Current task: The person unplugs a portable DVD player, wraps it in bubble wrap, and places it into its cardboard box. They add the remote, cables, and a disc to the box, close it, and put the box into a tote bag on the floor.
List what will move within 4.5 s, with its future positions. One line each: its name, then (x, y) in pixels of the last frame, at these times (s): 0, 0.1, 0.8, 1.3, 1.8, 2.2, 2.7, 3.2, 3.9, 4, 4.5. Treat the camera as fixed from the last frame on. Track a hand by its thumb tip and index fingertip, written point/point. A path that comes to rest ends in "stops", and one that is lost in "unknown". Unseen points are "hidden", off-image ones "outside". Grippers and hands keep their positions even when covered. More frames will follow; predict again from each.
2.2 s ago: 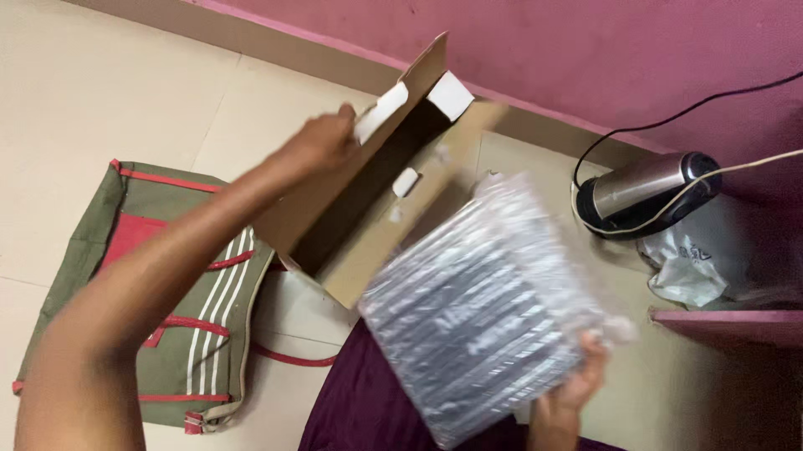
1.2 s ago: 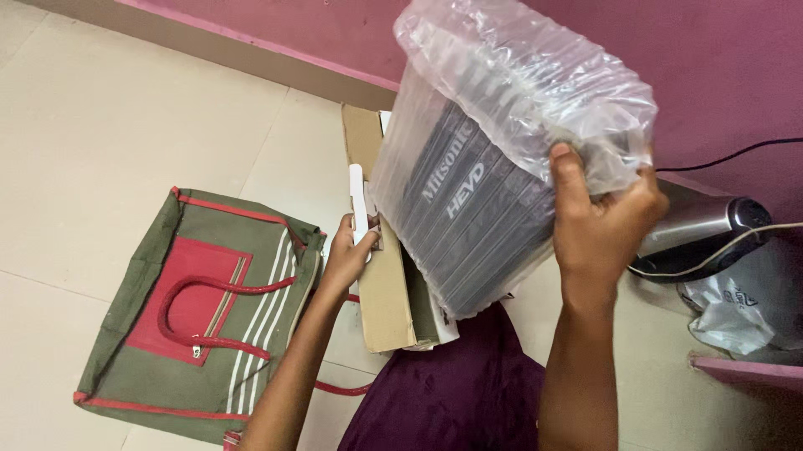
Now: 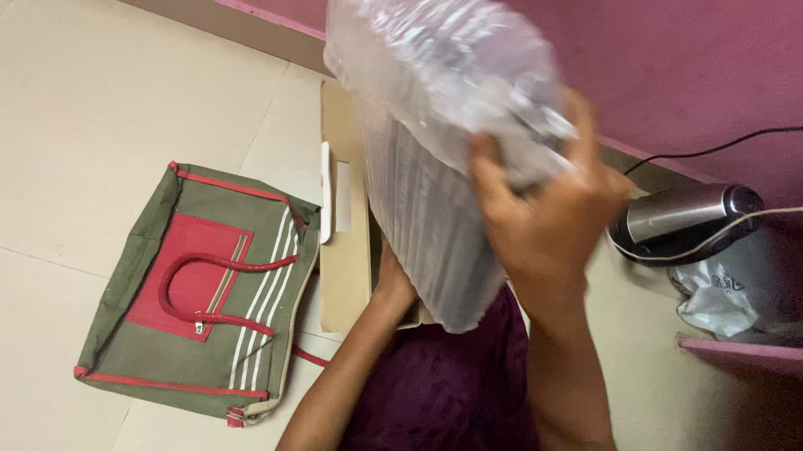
cardboard DVD player box: (351, 213) (356, 211) (386, 226) (389, 227) (405, 275) stops
bubble-wrapped DVD player: (439, 157) (422, 169) (394, 201) (397, 237) (396, 260) (389, 289) (368, 300) (362, 301) (376, 307) (386, 306) (389, 312)
left hand: (438, 239)/(415, 205) (449, 249)/(439, 217) (422, 363)/(433, 317) (420, 347)/(387, 292) (417, 172)/(389, 146) (427, 197)/(401, 201) (399, 204)/(379, 191) (401, 198)/(387, 201) (395, 205)/(391, 209) (394, 211)/(394, 197) (373, 245)/(359, 231)
right hand: (478, 135)/(536, 99) (455, 124)/(506, 81) (390, 169)/(430, 113) (398, 177)/(414, 160) (402, 217)/(416, 190) (381, 259)/(398, 235) (355, 282)/(385, 241) (351, 269)/(379, 231) (370, 268)/(392, 231) (385, 272)/(398, 237) (398, 271)/(389, 254)

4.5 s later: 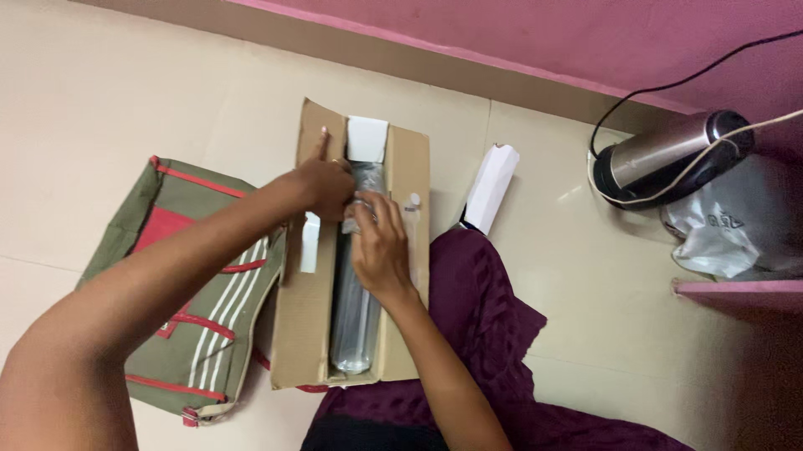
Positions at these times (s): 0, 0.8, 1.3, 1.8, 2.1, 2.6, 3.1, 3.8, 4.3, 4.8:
cardboard DVD player box: (354, 253) (358, 251) (349, 250) (343, 277) (351, 280) (378, 178) (397, 183) (362, 159) stops
bubble-wrapped DVD player: (358, 276) (362, 274) (345, 295) (344, 183) stops
disc in white sleeve: hidden hidden hidden hidden hidden (354, 310) (349, 303) (386, 298) (315, 323) hidden
green and red tote bag: (182, 291) (182, 291) (182, 291) (182, 291) (182, 291) (182, 291) (182, 291) (165, 264) (138, 267) (145, 282)
left hand: (348, 214)/(335, 202) (351, 156)/(346, 124) (332, 150)/(347, 137) (322, 246)/(321, 188) (311, 265)/(300, 232) (356, 119)/(362, 86) (387, 162)/(391, 128) (241, 272)/(229, 264) (100, 300)/(97, 278) (195, 322)/(169, 280)
right hand: (366, 234)/(354, 217) (348, 197)/(353, 199) (333, 235)/(338, 231) (328, 298)/(356, 247) (339, 337)/(361, 296) (366, 276)/(352, 260) (364, 292)/(350, 289) (424, 291)/(402, 289) (341, 317)/(341, 294) (286, 335)/(287, 302)

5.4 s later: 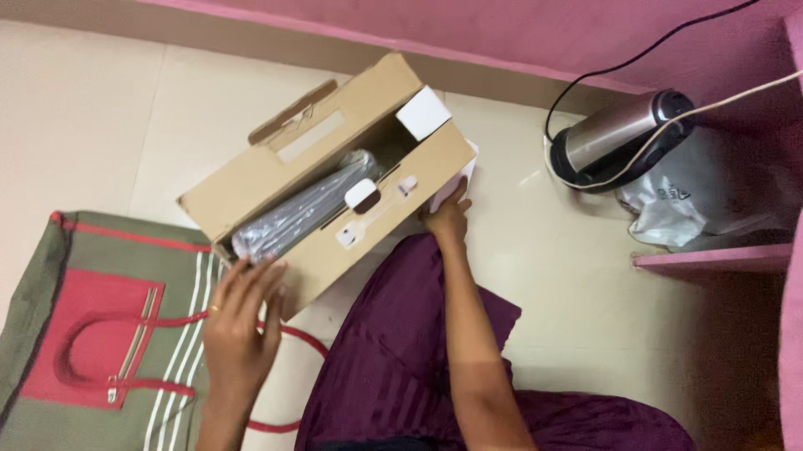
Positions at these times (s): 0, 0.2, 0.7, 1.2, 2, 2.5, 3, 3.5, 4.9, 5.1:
cardboard DVD player box: (336, 190) (336, 190) (336, 190) (336, 190) (336, 190) (334, 189) (324, 190) (342, 187) (364, 179) (412, 161)
small white accessory box: (452, 188) (472, 189) (438, 221) (378, 168) (376, 143) (554, 133) (440, 168) (439, 120) (450, 151) (498, 152)
left hand: (277, 293)/(278, 265) (310, 305)/(314, 284) (428, 228)/(424, 204) (363, 174)/(361, 155) (350, 136)/(375, 132) (378, 141)/(392, 136) (404, 124)/(427, 97) (421, 101)/(439, 93) (249, 155)/(244, 143) (302, 101)/(309, 93)
right hand: (422, 214)/(470, 181) (464, 214)/(502, 183) (488, 291)/(508, 224) (425, 178)/(424, 136) (392, 198)/(424, 156) (564, 208)/(609, 172) (498, 222)/(460, 192) (482, 151)/(455, 148) (418, 181)/(427, 150) (506, 182)/(512, 147)

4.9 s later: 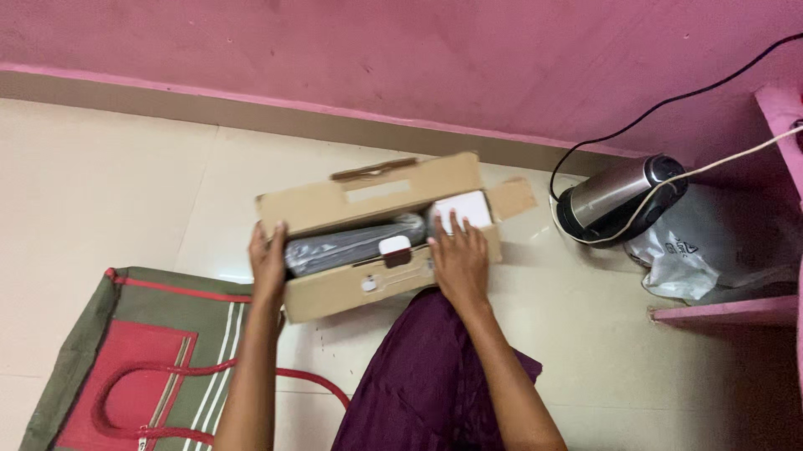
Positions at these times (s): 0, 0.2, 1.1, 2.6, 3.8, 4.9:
cardboard DVD player box: (383, 241) (424, 223) (435, 217) (435, 222) (433, 220) (436, 237)
small white accessory box: (460, 213) (512, 217) stops
left hand: (281, 219)/(276, 209) (329, 173)/(335, 165) (338, 157)/(351, 166) (361, 194)/(340, 171) (398, 182)/(403, 176) (414, 237)/(426, 209)
right hand: (431, 240)/(439, 212) (514, 240)/(518, 208) (540, 253)/(532, 226) (512, 215)/(547, 206) (428, 245)/(437, 219) (428, 286)/(439, 277)

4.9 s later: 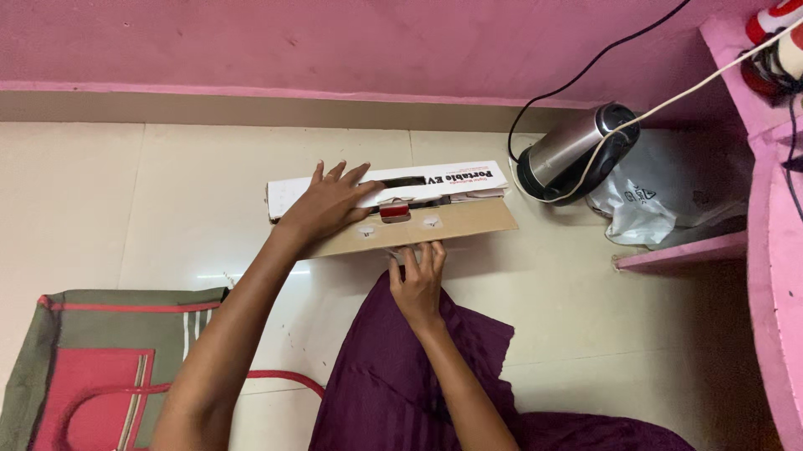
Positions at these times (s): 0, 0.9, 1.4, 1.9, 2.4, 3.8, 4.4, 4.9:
left hand: (370, 213)/(380, 183) (380, 202)/(378, 175) (380, 216)/(394, 187) (380, 237)/(372, 206) (369, 171)/(357, 160) (360, 214)/(354, 170) (365, 211)/(358, 171) (373, 203)/(359, 163)
right hand: (393, 260)/(403, 251) (392, 214)/(410, 200) (421, 225)/(427, 216) (444, 248)/(473, 243) (405, 248)/(416, 222) (384, 213)/(416, 199) (397, 212)/(417, 204) (408, 222)/(428, 183)

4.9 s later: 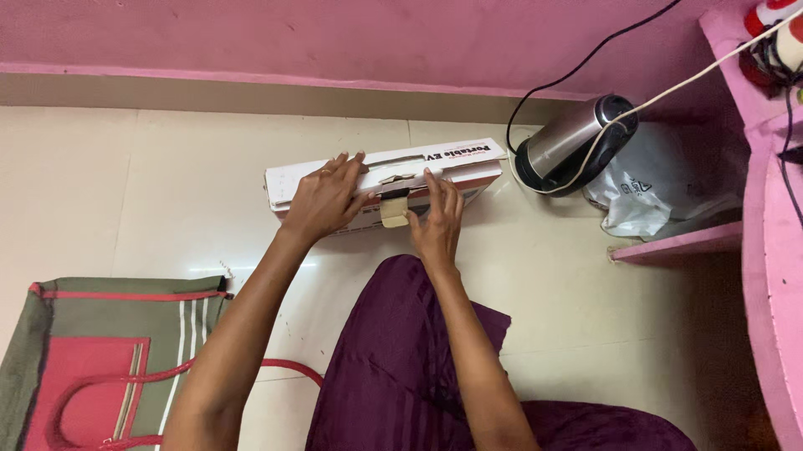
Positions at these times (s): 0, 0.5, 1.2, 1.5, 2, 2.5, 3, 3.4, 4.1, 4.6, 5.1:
cardboard DVD player box: (386, 187) (385, 188) (383, 191) (384, 196) (382, 203) (379, 193) (382, 192) (383, 193) (383, 195) (389, 196) (373, 200)
left hand: (372, 192)/(358, 152) (373, 200)/(376, 167) (377, 221)/(395, 196) (383, 221)/(389, 204) (382, 185)/(384, 182) (378, 226)/(368, 168) (387, 206)/(371, 173) (390, 224)/(375, 181) (387, 215)/(372, 169) (320, 328)/(292, 304) (285, 443)/(241, 428)
right hand: (406, 212)/(428, 173) (421, 190)/(425, 179) (435, 209)/(429, 195) (417, 221)/(426, 207) (420, 224)/(424, 212) (402, 221)/(406, 202) (402, 219)/(395, 209) (407, 217)/(396, 205) (402, 206)/(421, 166) (360, 163)/(382, 178) (348, 157)/(367, 157)

